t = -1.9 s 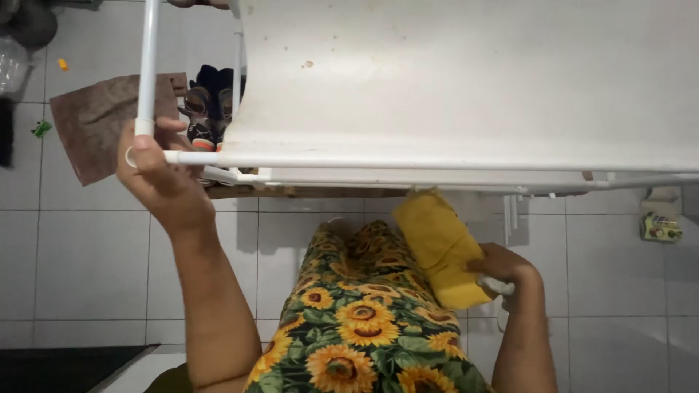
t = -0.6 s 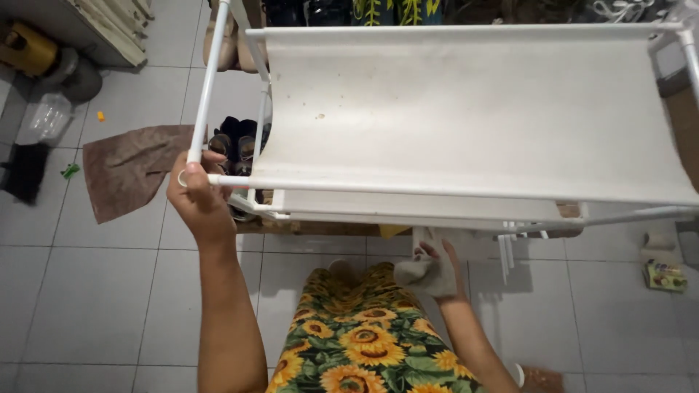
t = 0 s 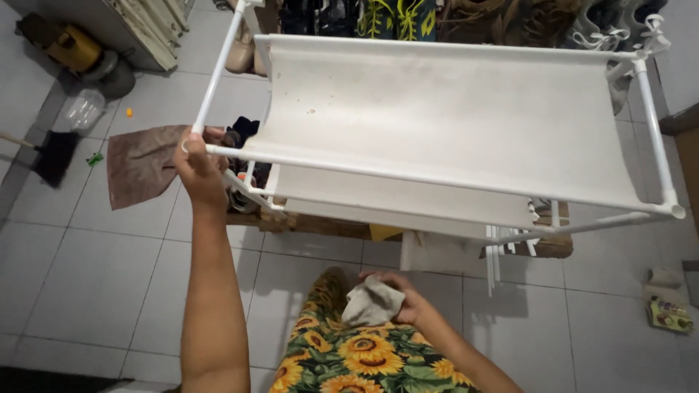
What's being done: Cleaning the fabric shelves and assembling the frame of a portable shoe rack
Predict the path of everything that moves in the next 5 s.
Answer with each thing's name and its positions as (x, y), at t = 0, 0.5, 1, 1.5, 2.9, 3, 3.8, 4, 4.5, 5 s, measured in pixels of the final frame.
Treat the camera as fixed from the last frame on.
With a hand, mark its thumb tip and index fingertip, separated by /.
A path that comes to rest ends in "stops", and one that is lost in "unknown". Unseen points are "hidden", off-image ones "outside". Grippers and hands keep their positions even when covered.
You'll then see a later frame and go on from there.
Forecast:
white shoe rack with fabric shelves: (437, 133) (438, 142) (432, 150) (438, 162) (438, 174) (437, 163) (438, 150) (434, 140) (441, 141) (435, 133)
grey wiping rag: (371, 302) (432, 285) (479, 298) (584, 201) (572, 219) (575, 217) (583, 214) (587, 194) (320, 112) (393, 96)
left hand: (194, 133)/(221, 138) (191, 138)/(223, 138) (184, 148)/(210, 144) (188, 138)/(222, 141) (199, 135)/(184, 122) (195, 131)/(172, 108) (293, 39)/(284, 65) (290, 16)/(301, 32) stops
right hand: (376, 277)/(360, 279) (470, 267)/(440, 264) (513, 299)/(493, 284) (588, 191)/(600, 192) (578, 226)/(581, 225) (581, 224)/(583, 223) (586, 222)/(594, 218) (601, 192)/(596, 188) (303, 142)/(304, 124) (401, 148)/(383, 120)

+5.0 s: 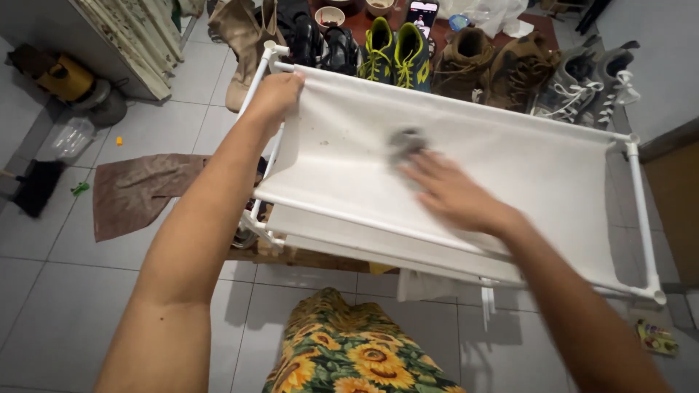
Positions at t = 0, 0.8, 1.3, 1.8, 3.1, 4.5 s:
white shoe rack with fabric shelves: (442, 177) (442, 180) (444, 185) (440, 183) (442, 192) (446, 199)
grey wiping rag: (407, 148) (336, 91) (437, 127) (503, 179) (286, 174) (337, 166)
left hand: (305, 75)/(310, 86) (300, 74)/(306, 83) (303, 81)/(308, 90) (299, 80)/(301, 99) (300, 76)/(300, 98) (297, 87)/(297, 104)
right hand: (416, 198)/(397, 169) (325, 158)/(322, 117) (438, 171)/(421, 147) (509, 229)/(488, 200) (297, 196)/(281, 186) (345, 194)/(333, 179)

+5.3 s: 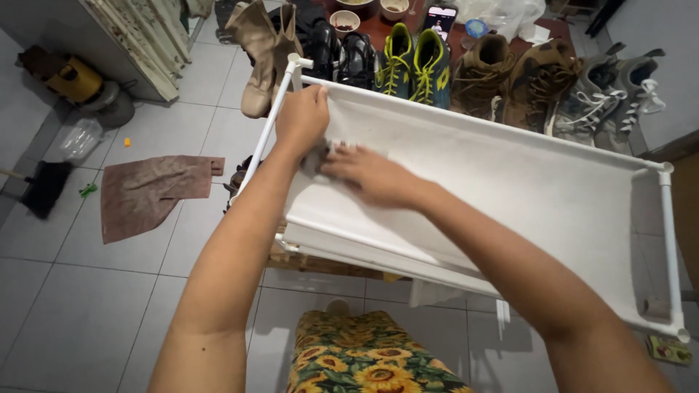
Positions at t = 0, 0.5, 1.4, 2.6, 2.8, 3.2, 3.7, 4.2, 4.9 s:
white shoe rack with fabric shelves: (470, 202) (471, 197) (468, 197) (456, 199) (452, 198) (457, 201) (458, 199) (455, 199) (472, 204)
grey wiping rag: (317, 160) (314, 203) (418, 184) (571, 181) (566, 196) (589, 219) (591, 177) (568, 277) (333, 156)
left hand: (322, 90)/(324, 95) (321, 89)/(325, 95) (325, 88)/(321, 110) (321, 88)/(325, 102) (320, 87)/(321, 101) (324, 90)/(323, 105) (334, 96)/(321, 112) (331, 95)/(317, 111) (335, 91)/(324, 106)
right hand: (341, 183)/(319, 171) (351, 221)/(318, 209) (435, 190)/(427, 198) (589, 209)/(563, 187) (584, 213)/(553, 207) (620, 244)/(588, 225) (625, 217)/(593, 189) (628, 300)/(586, 291) (363, 167)/(327, 162)

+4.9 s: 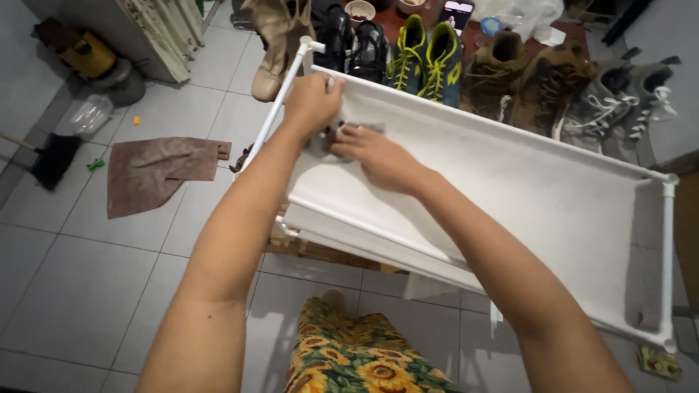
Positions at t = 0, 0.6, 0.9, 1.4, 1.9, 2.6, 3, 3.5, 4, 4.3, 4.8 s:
white shoe rack with fabric shelves: (470, 199) (468, 195) (463, 187) (460, 186) (443, 176) (435, 171) (440, 175) (440, 185) (497, 195) (510, 201) (494, 184)
grey wiping rag: (336, 141) (455, 140) (581, 165) (486, 236) (601, 299) (584, 320) (579, 312) (597, 322) (596, 333) (595, 332) (603, 312)
left hand: (343, 78)/(331, 92) (343, 95)/(333, 94) (342, 90)/(336, 70) (336, 81)/(335, 72) (319, 72)/(317, 65) (283, 57)/(280, 48) (293, 81)/(290, 79) (283, 87)/(279, 81) (474, 226)/(493, 158) (560, 261)/(585, 227) (539, 228)/(566, 196)
right hand: (365, 154)/(330, 147) (483, 167)/(455, 147) (604, 202)/(579, 172) (507, 263)/(482, 246) (674, 339)/(640, 306) (606, 280)/(599, 279) (605, 271)/(596, 270) (609, 271)/(596, 286) (608, 274)/(599, 272) (611, 270)/(600, 267) (608, 250)/(605, 248)

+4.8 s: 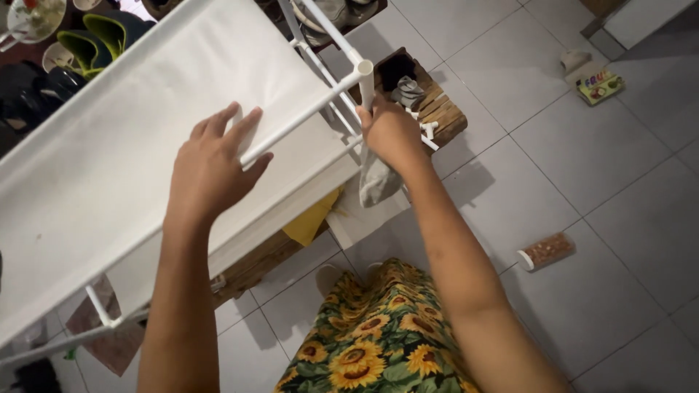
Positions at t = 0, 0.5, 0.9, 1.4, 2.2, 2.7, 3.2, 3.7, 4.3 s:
white shoe rack with fabric shelves: (180, 169) (168, 157) (151, 171) (143, 157) (233, 66) (211, 75) (135, 105) (159, 158) (179, 171)
grey wiping rag: (378, 179) (364, 156) (355, 168) (346, 163) (450, 120) (439, 104) (415, 96) (415, 96) hidden
left hand: (267, 161)/(259, 113) (258, 129)/(251, 86) (270, 161)/(258, 113) (266, 157)/(249, 118) (263, 141)/(246, 92) (268, 152)/(244, 93) (272, 105)/(259, 86) outside outside
right hand: (355, 114)/(369, 105) (344, 96)/(362, 92) (342, 101)/(365, 109) (346, 104)/(367, 106) (461, 111)/(456, 114) (455, 105)/(451, 102) outside outside outside

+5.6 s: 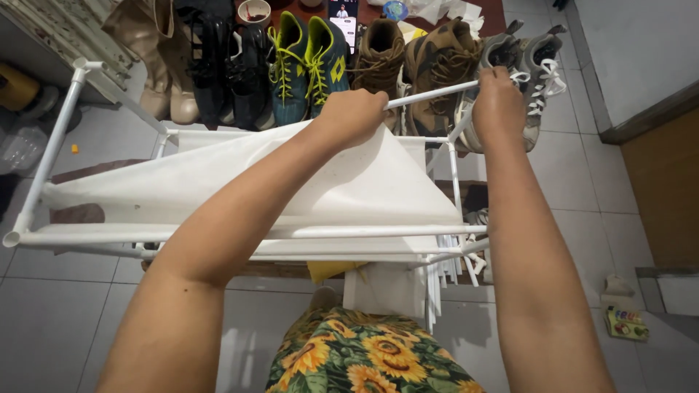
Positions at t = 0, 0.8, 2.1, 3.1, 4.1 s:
white shoe rack with fabric shelves: (268, 191) (264, 191) (283, 183) (299, 192) (290, 182)
left hand: (374, 112)/(373, 114) (411, 106)/(410, 109) (463, 86)/(474, 80) (458, 71)/(421, 97) (484, 49)/(484, 38)
right hand: (497, 95)/(483, 72) (498, 94)/(484, 75) (492, 95)/(485, 72) (495, 85)/(487, 68) (448, 52)/(428, 50)

